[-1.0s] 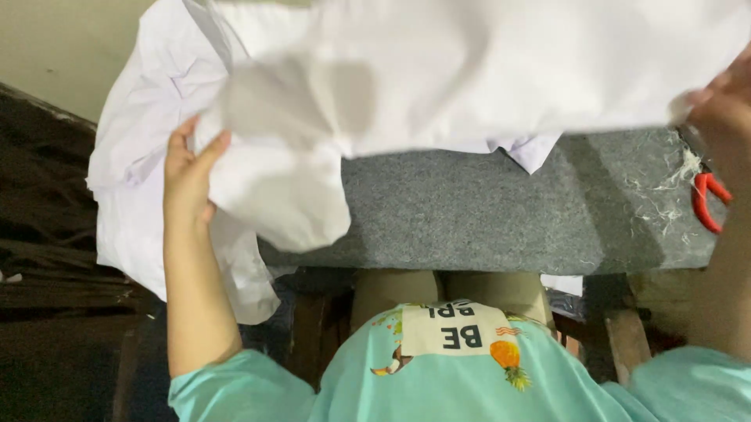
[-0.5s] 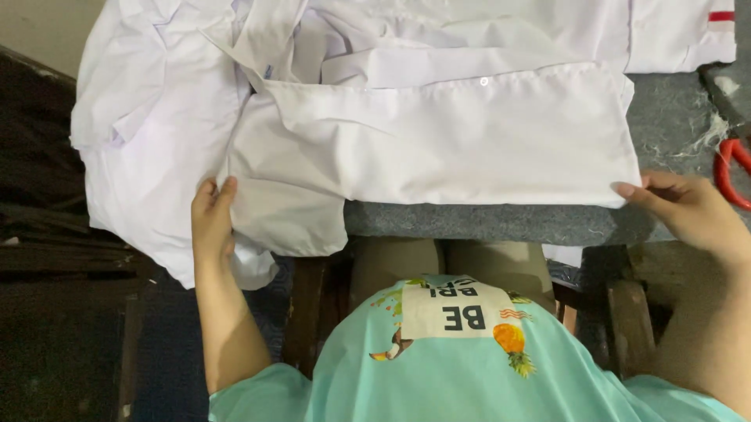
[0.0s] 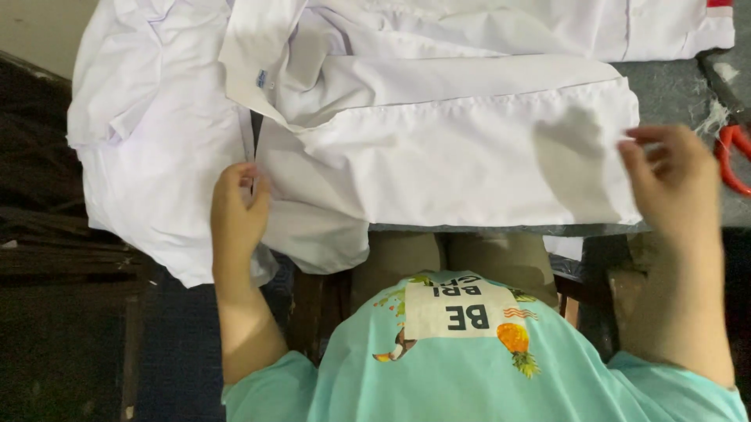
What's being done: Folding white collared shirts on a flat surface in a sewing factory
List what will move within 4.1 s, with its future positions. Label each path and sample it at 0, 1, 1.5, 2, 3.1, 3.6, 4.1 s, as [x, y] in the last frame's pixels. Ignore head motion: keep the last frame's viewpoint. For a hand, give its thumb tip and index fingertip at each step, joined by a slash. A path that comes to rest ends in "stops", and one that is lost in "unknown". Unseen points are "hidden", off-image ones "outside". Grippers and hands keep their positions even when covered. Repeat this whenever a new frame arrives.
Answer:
white collared shirt: [422, 147] [428, 142] [417, 143] [419, 142] [421, 137] [418, 132] [417, 141]
left hand: [265, 180]/[256, 169] [286, 149]/[275, 130] [242, 147]/[242, 166] [268, 157]/[242, 93] [206, 86]/[218, 76] [193, 61]/[197, 74] [200, 83]/[183, 84]
right hand: [617, 152]/[622, 145] [699, 125]/[687, 116] [622, 151]/[629, 157] [612, 137]/[623, 126] [625, 113]/[628, 125] [634, 109]/[636, 123] [655, 155]/[655, 163]

